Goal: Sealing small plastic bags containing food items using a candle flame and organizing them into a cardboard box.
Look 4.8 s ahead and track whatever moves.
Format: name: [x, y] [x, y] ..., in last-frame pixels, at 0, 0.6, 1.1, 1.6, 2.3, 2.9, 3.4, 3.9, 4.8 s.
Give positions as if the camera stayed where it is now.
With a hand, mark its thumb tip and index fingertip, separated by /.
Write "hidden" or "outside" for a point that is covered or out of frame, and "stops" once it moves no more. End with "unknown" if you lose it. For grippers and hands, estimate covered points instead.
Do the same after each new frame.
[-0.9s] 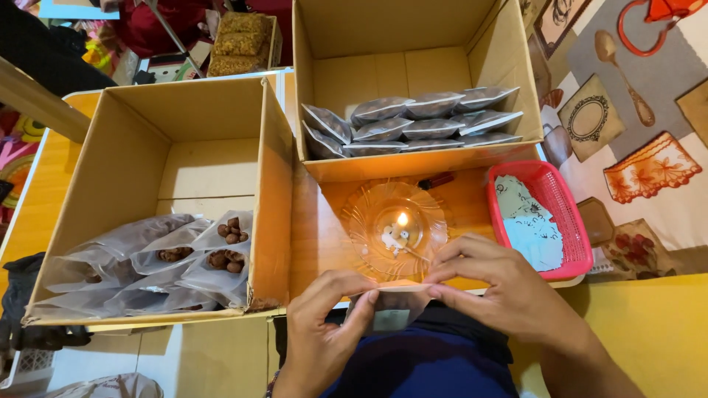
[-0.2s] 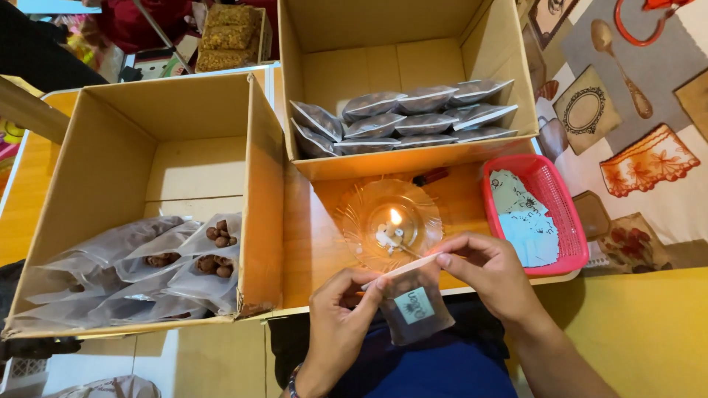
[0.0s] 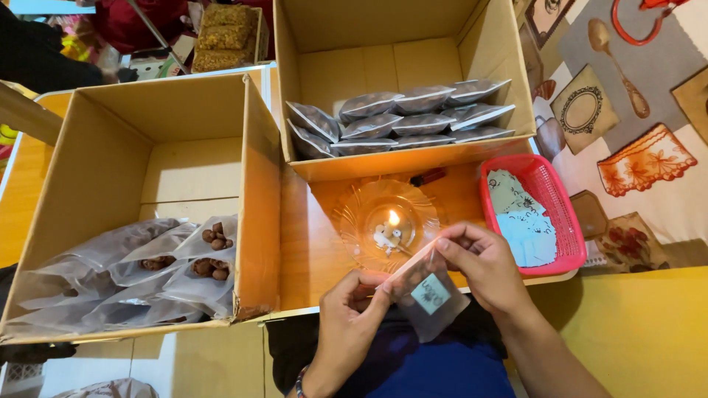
small labeled plastic bag of brown snacks: [428, 293] [436, 267] [433, 249] [427, 247] [424, 265] [434, 248] [426, 249] [420, 263] [423, 295]
left hand: [392, 284]/[393, 287] [391, 267]/[393, 274] [389, 252]/[383, 261] [383, 256]/[382, 258] [377, 273]/[371, 283] [389, 254]/[387, 258] [380, 257]/[380, 258] [372, 268]/[367, 279] [390, 279]/[391, 284]
right hand: [437, 243]/[435, 245] [427, 218]/[425, 221] [426, 201]/[422, 203] [418, 200]/[415, 200] [409, 219]/[406, 222] [426, 200]/[422, 200] [418, 201]/[413, 203] [413, 217]/[407, 219] [429, 247]/[426, 252]

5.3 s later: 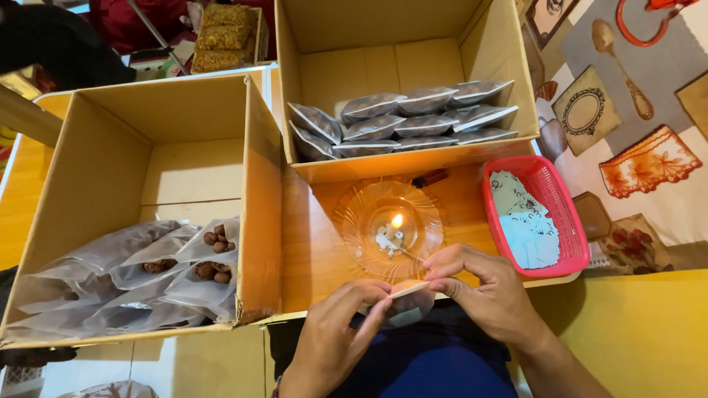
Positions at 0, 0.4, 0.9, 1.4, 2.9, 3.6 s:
small labeled plastic bag of brown snacks: [406, 305] [409, 307] [410, 304] [402, 305] [379, 275] [389, 273]
left hand: [388, 302]/[384, 303] [393, 307]/[387, 303] [394, 306]/[389, 303] [397, 304]/[392, 300] [359, 221]/[362, 227] [370, 221]/[380, 232]
right hand: [431, 285]/[431, 285] [422, 297]/[418, 292] [413, 306]/[407, 282] [403, 300]/[402, 298] [409, 234]/[409, 241] [424, 234]/[423, 238]

